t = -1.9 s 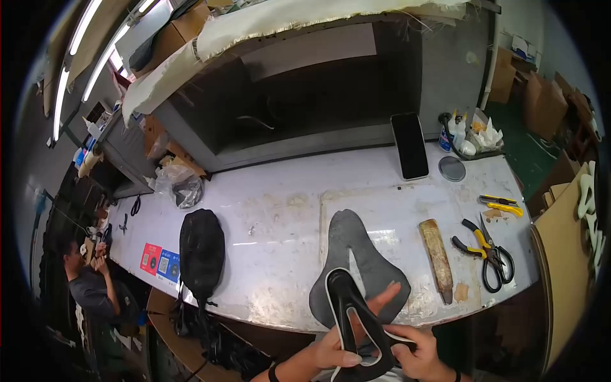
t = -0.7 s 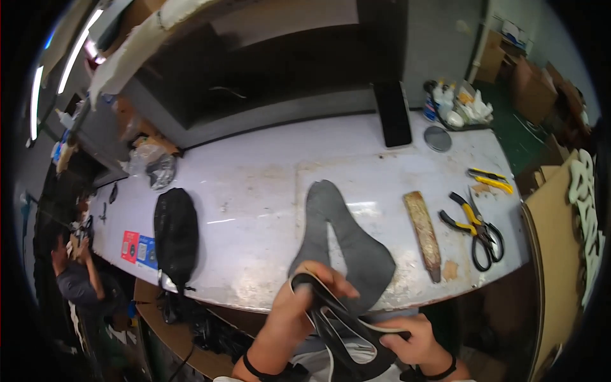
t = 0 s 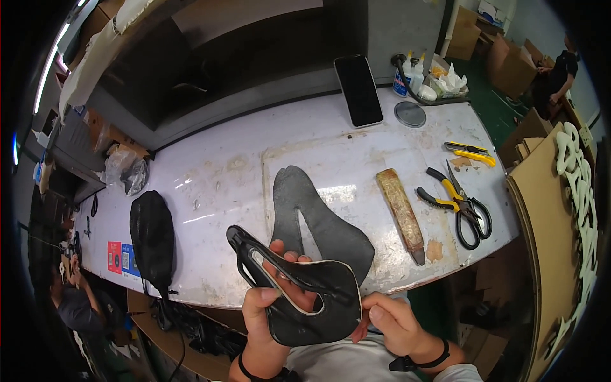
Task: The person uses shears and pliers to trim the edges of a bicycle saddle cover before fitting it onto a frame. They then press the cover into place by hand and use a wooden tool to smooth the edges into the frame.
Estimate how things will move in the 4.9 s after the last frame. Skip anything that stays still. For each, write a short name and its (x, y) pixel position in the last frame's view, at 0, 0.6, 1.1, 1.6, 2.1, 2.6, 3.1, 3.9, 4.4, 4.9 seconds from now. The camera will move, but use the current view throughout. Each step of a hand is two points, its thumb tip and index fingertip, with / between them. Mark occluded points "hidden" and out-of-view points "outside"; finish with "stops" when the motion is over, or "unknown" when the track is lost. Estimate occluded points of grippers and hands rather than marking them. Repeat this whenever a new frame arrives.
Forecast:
black bicycle saddle frame with white foam edge: (296, 288) (298, 299) (286, 298) (280, 293) (283, 293) (300, 298) (290, 308) (288, 310) (322, 303) (321, 309)
black-handled shears: (466, 207) (466, 207) (466, 207) (467, 203) (498, 245) (381, 323) (374, 336) (374, 336) (408, 327) (397, 334)
left hand: (269, 293)/(276, 243) (275, 308)/(276, 249) (252, 304)/(260, 259) (244, 294)/(253, 258) (248, 300)/(259, 257) (264, 314)/(274, 259) (255, 322)/(255, 270) (251, 321)/(260, 270) (290, 302)/(322, 267) (284, 306)/(323, 270)
right hand: (371, 309)/(354, 315) (350, 323)/(360, 330) (422, 268)/(423, 262) (460, 235)/(467, 217) (476, 258)/(484, 230) (356, 355)/(384, 311) (349, 361)/(374, 324) (360, 353)/(379, 333) (385, 347)/(407, 320) (378, 357)/(398, 328)

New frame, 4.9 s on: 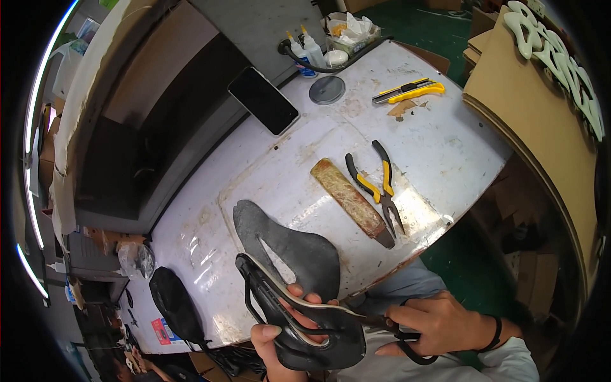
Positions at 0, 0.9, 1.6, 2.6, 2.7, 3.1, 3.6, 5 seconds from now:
black bicycle saddle frame with white foam edge: (301, 323) (301, 346) (267, 315) (305, 318) (308, 322) (319, 338) (291, 317) (252, 314)
black-handled shears: (390, 327) (418, 307) (511, 248) (443, 287) (424, 296) (401, 297) (455, 188) (430, 158)
left hand: (263, 330)/(291, 287) (319, 351)/(341, 320) (316, 379)/(335, 298) (293, 344)/(340, 288) (297, 351)/(338, 287) (320, 368)/(327, 298) (266, 317)/(280, 280) (228, 308)/(246, 268)
right hand: (380, 353)/(393, 318) (421, 309)/(430, 293) (509, 259)/(496, 228) (419, 288)/(422, 272) (403, 295)/(410, 268) (389, 308)/(394, 277) (448, 204)/(459, 180) (329, 367)/(301, 352)

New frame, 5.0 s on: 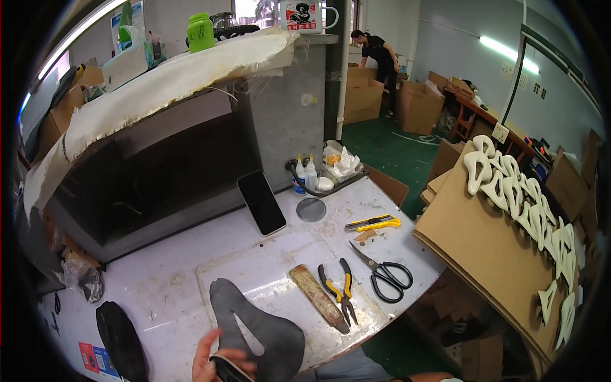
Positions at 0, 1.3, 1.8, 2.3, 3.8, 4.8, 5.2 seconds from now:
black bicycle saddle frame with white foam edge: (229, 371) (278, 340) (250, 335) (248, 334) (247, 332) stops
left hand: (213, 361)/(223, 334) (232, 342)/(223, 318) (239, 343)/(231, 321) (242, 347)/(233, 324) (231, 350)/(217, 328) outside/(296, 381) outside/(297, 381)
right hand: outside (303, 357)/(291, 327) (275, 356)/(259, 327) (271, 358)/(258, 330) (269, 354)/(256, 325) (268, 350)/(248, 320) (270, 350)/(247, 320)

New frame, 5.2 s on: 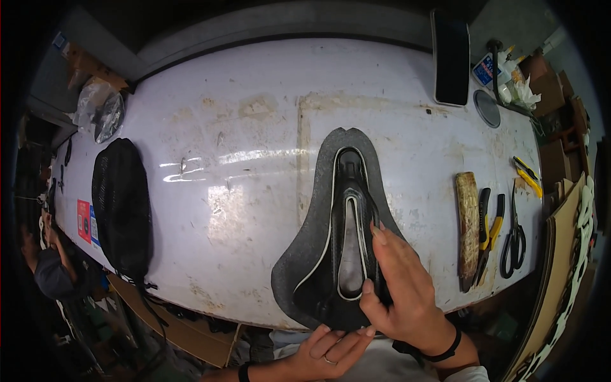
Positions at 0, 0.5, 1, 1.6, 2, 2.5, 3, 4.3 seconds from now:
black bicycle saddle frame with white foam edge: (348, 246) (348, 246) (346, 249) (351, 216) (322, 297) hidden hidden hidden
black saddle cover with gray underside: (344, 239) (344, 239) (344, 239) (347, 230) (322, 291) (376, 335) (365, 307) (373, 301)
left hand: (356, 340)/(371, 330) (355, 341)/(369, 333) (337, 355)/(357, 356) (329, 260)/(348, 207) (288, 279)/(277, 223) (307, 293)/(307, 243) (385, 285)/(385, 241) (385, 296)/(370, 268)
right hand: (373, 283)/(378, 231) (373, 281)/(378, 231) (369, 279)/(371, 233) (360, 276)/(368, 228) (424, 287)/(435, 222) (414, 316)/(419, 246) (404, 222)/(386, 218) (373, 224)/(378, 228)

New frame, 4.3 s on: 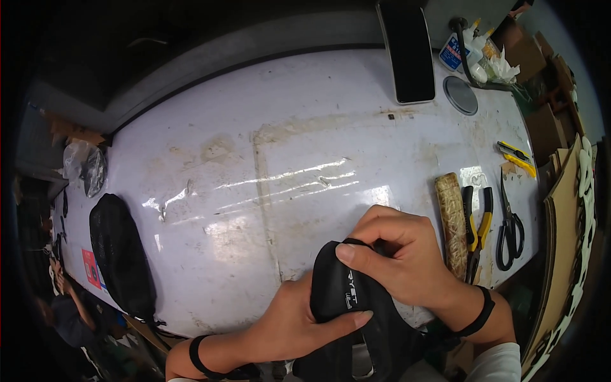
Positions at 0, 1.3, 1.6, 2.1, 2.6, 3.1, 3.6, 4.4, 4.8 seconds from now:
black saddle cover with gray underside: (355, 320) (344, 310) (334, 290) (334, 317) (352, 318) (362, 298) (358, 299) (365, 307) (366, 303)
left hand: (366, 315)/(351, 288) (362, 309)/(359, 287) (359, 310)/(354, 290) (269, 285)/(249, 230) (288, 360)/(252, 327) (372, 369)/(386, 320) (369, 374)/(382, 320) outside/(382, 334) (312, 375)/(298, 362)
right hand: (341, 252)/(348, 253) (326, 285)/(327, 250) (324, 257)/(328, 248) (400, 246)/(402, 193) (425, 282)/(423, 234) (434, 277)/(438, 231) (409, 274)/(398, 233) (394, 286)/(398, 226) (425, 336)/(452, 264)

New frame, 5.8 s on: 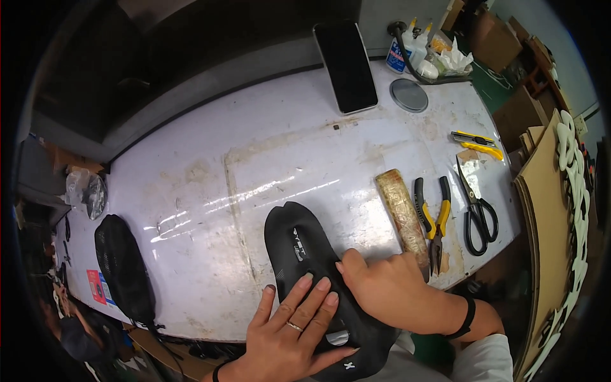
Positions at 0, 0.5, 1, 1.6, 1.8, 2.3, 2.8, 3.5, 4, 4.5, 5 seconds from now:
black saddle cover with gray underside: (325, 296) (324, 297) (320, 297) (328, 295) (327, 297) (319, 306) (329, 286) (332, 306) stops
left hand: (352, 348)/(334, 294) (285, 316)/(274, 290) (296, 282)/(283, 297) (297, 292)/(296, 304) (299, 290)/(293, 299) (302, 371)/(294, 365) (296, 362)/(309, 346) (310, 362)/(321, 348) stops
right hand: (351, 274)/(361, 273) (369, 259)/(374, 245) (332, 303)/(308, 263) (335, 308)/(322, 270) (327, 309)/(317, 273) (321, 307)/(316, 286) (318, 318)/(315, 293) (325, 314)/(324, 297) (359, 294)/(365, 271) (360, 289)/(361, 270) (362, 283)/(368, 270)

